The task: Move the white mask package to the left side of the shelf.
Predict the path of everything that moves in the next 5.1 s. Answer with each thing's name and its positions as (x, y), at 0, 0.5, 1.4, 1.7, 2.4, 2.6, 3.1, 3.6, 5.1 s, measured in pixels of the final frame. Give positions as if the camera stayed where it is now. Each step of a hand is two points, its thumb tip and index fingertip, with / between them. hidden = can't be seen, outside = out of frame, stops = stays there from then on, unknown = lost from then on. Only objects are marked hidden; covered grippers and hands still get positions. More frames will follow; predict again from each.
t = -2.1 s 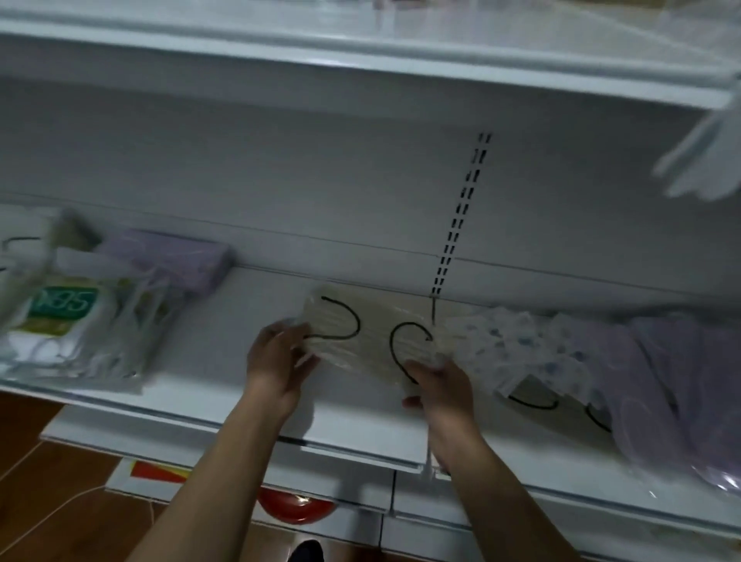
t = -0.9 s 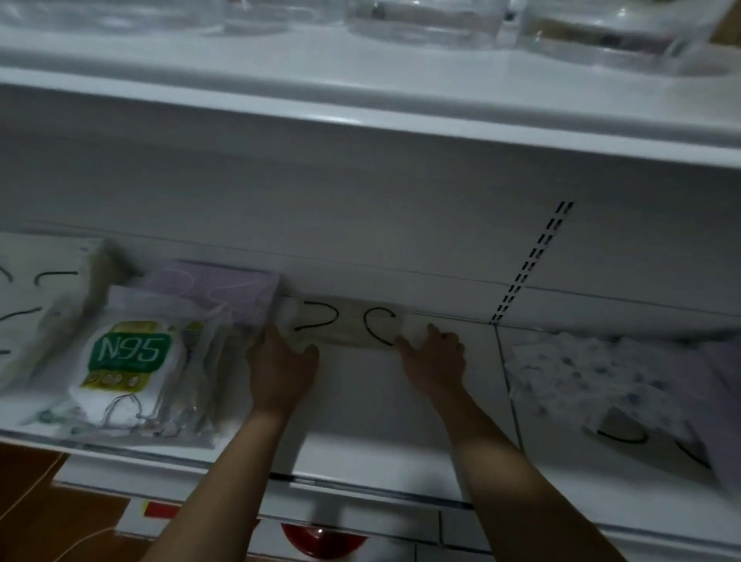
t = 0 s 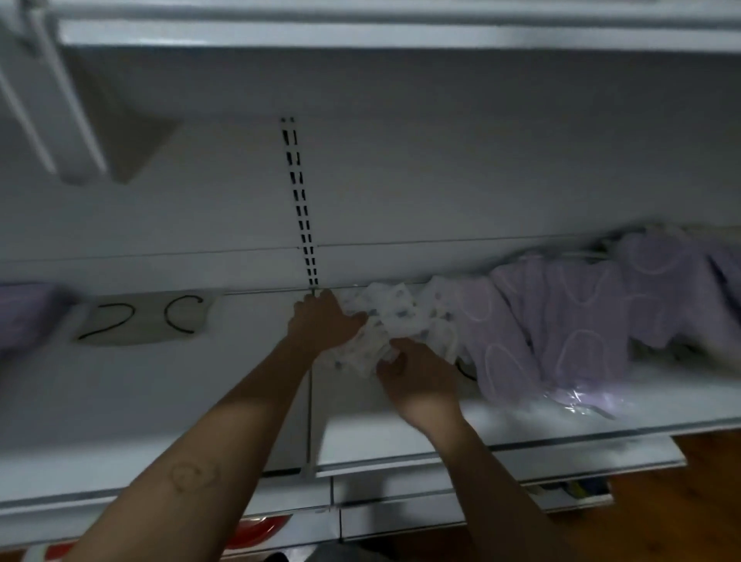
stack of white patterned mask packages: (388, 322) (378, 321) (354, 321) (347, 333) (356, 299) (352, 316) (355, 328) (347, 350) (316, 345)
left hand: (368, 312)/(325, 294) (371, 334)/(342, 315) (341, 338)/(332, 312) (329, 333)/(324, 325) (349, 321)/(342, 292) (360, 338)/(339, 308) (367, 334)/(360, 312) (345, 337)/(341, 320) (309, 332)/(323, 323)
right hand: (383, 355)/(393, 333) (381, 357)/(380, 346) (442, 322)/(443, 332) (421, 291)/(410, 282) (375, 324)/(389, 279) (362, 341)/(377, 297) (356, 345)/(367, 316) (439, 343)/(449, 316) (388, 351)/(397, 326)

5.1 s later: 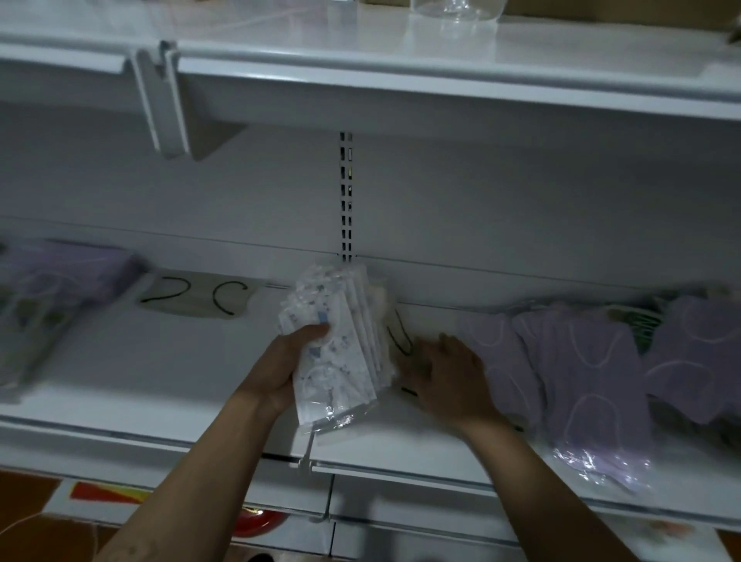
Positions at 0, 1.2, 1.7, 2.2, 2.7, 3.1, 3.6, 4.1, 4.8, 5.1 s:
stack of white patterned mask packages: (336, 345) (333, 325) (325, 335) (331, 313) (316, 296) stops
beige mask package with black ear loops: (404, 348) (404, 348) (404, 348) (404, 348) (404, 348) (404, 348) (404, 348) (438, 348) (408, 365) (434, 336)
left hand: (331, 331)/(346, 326) (348, 357)/(318, 309) (345, 330)/(319, 311) (282, 302)/(282, 308) (291, 299)/(272, 292) (290, 301)/(259, 266) (403, 375)/(392, 360) (442, 376)/(438, 353) (380, 343)/(390, 332) (424, 350)/(406, 319)
right hand: (404, 366)/(418, 345) (326, 357)/(354, 319) (335, 352)/(338, 319) (350, 324)/(371, 305) (346, 298)/(374, 286) (349, 304)/(390, 290) (429, 389)/(460, 383) (451, 364)/(446, 374) (449, 389)/(472, 344) (446, 343)/(447, 336)

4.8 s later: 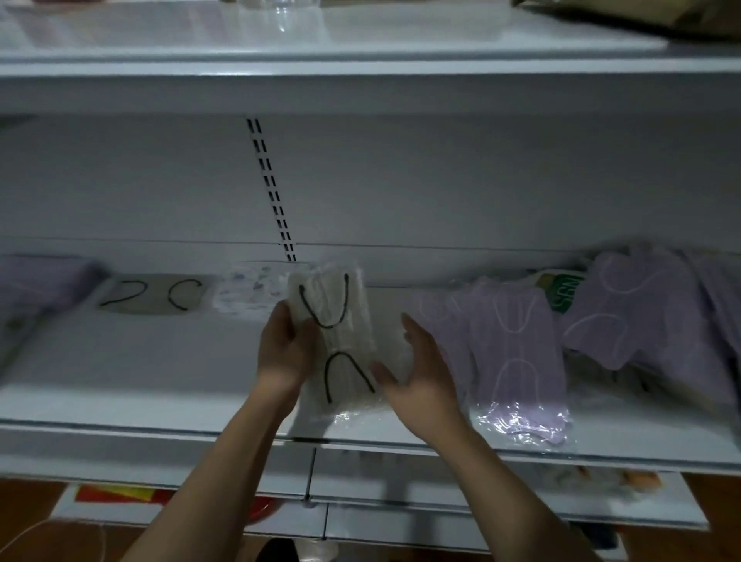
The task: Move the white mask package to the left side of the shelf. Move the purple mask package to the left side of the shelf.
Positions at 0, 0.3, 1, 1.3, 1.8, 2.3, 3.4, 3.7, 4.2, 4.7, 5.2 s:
beige mask package with black ear loops: (336, 340) (356, 310) (235, 293) (157, 310) (146, 295) (156, 289) (163, 291) stops
stack of purple mask packages: (500, 353) (500, 353) (500, 353) (500, 353) (500, 353) (500, 353) (500, 353) (479, 342) (426, 335) (417, 287) (407, 305)
left hand: (307, 322)/(315, 310) (343, 323)/(326, 296) (178, 334)/(170, 324) (85, 331)/(84, 323) (88, 306)/(89, 305) (101, 308)/(112, 315) (359, 365)/(367, 335) (434, 342)/(402, 312) (440, 330)/(425, 335) (431, 311)/(417, 282) (433, 316)/(406, 288)
right hand: (373, 358)/(398, 316) (364, 315)/(363, 308) (259, 303)/(263, 297) (199, 323)/(198, 324) (162, 312)/(162, 313) (157, 306)/(171, 303) (410, 370)/(436, 354) (504, 374)/(540, 362) (441, 344)/(457, 338) (439, 312)/(447, 289) (420, 325)/(435, 307)

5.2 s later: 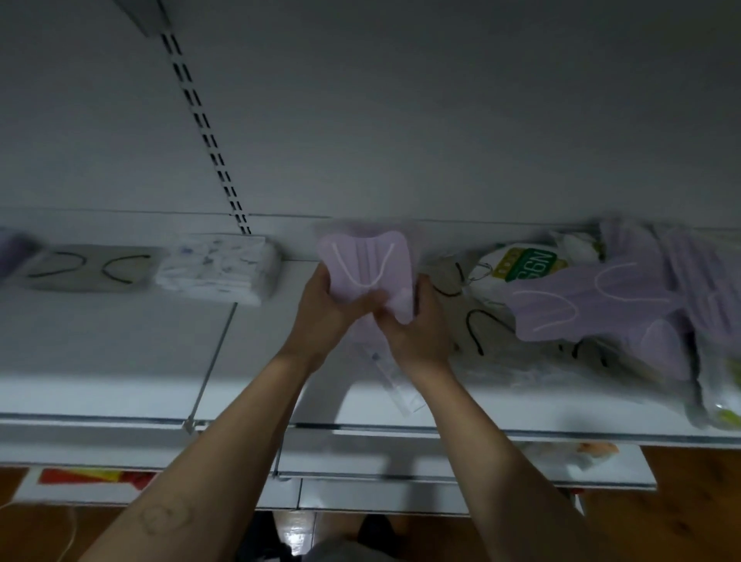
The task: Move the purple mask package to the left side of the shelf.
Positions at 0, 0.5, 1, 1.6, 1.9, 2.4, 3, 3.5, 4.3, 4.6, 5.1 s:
stack of white patterned mask packages: (220, 268) (220, 268) (220, 268) (220, 268) (220, 268) (220, 268) (220, 268) (220, 268) (220, 267) (225, 267) (204, 264)
beige mask package with black ear loops: (90, 268) (90, 268) (90, 268) (90, 268) (90, 268) (90, 268) (90, 268) (90, 268) (99, 271) (112, 272) (114, 269)
stack of purple mask packages: (368, 282) (256, 257) (47, 267) outside (5, 240) (19, 251) (8, 252) outside stops
left hand: (387, 293)/(363, 263) (242, 256)/(233, 240) outside outside outside outside outside outside (47, 270)/(3, 281) (56, 275)/(18, 275) (134, 261)/(130, 250)
right hand: (377, 302)/(393, 284) (297, 307)/(305, 297) (25, 294)/(11, 296) outside outside outside outside outside/(18, 220) (214, 255)/(285, 259) (218, 260)/(277, 263) (247, 252)/(296, 263)

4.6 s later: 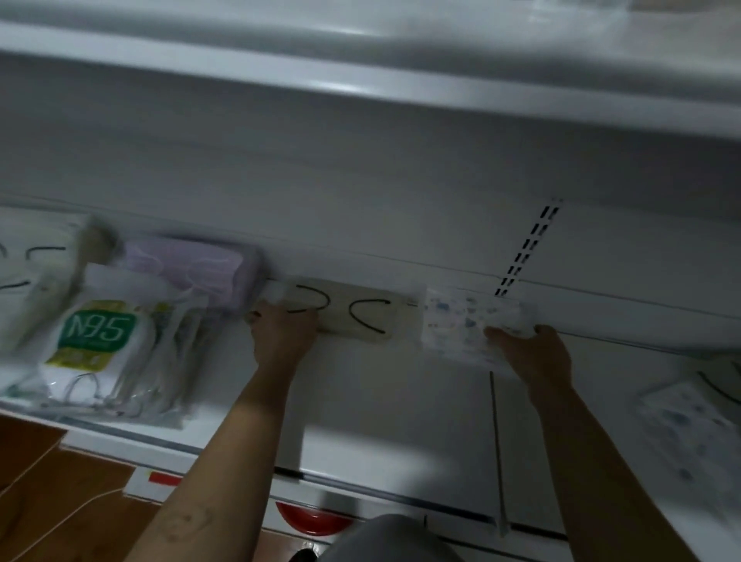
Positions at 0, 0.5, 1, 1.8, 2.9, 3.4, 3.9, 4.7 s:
white patterned mask package: (695, 440) (695, 440) (695, 440) (695, 440) (738, 455) (718, 480) (658, 400) (625, 358)
left hand: (308, 312)/(264, 304) (429, 322)/(396, 301) (479, 325)/(439, 327) (663, 421)/(609, 371) (732, 474)/(678, 410) outside/(703, 458) (659, 427)/(648, 382) (633, 374)/(630, 340)
right hand: (483, 324)/(526, 331) (515, 320)/(548, 334) (518, 327)/(521, 346) (699, 426)/(710, 403) outside (710, 460)/(688, 451) (654, 417)/(692, 387) (664, 403)/(676, 377)

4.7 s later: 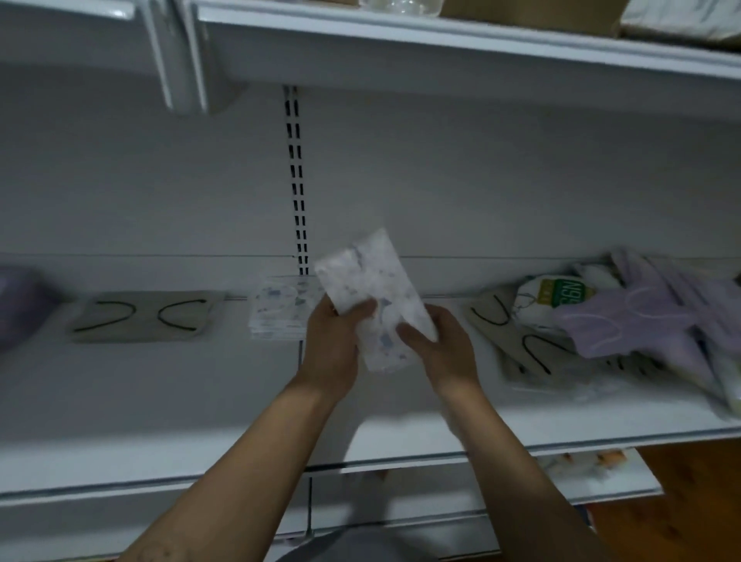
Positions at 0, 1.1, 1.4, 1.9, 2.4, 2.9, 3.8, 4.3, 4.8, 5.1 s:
white patterned mask package: (374, 298) (301, 304) (310, 305) stops
purple mask package: (625, 320) (625, 320) (625, 320) (625, 320) (625, 320) (609, 318) (550, 309) (557, 307) (565, 300) (553, 290)
purple mask package: (667, 323) (667, 323) (667, 323) (667, 323) (667, 323) (667, 323) (652, 302) (673, 279) (602, 292) (584, 283)
left hand: (374, 308)/(373, 282) (266, 295)/(243, 280) (280, 298)/(250, 282) (319, 298)/(306, 273) (513, 343)/(494, 315) (644, 322)/(606, 295) (574, 289)/(566, 282) (575, 296)/(573, 289) (579, 262)/(598, 285) (601, 287)/(587, 280)
right hand: (393, 324)/(412, 305) (333, 293)/(362, 281) (333, 292)/(358, 288) (392, 301)/(420, 284) (568, 341)/(576, 326) (703, 329)/(711, 313) (624, 383)/(647, 338) (693, 301)/(684, 293) (626, 339)/(599, 313) (676, 319)/(665, 288)

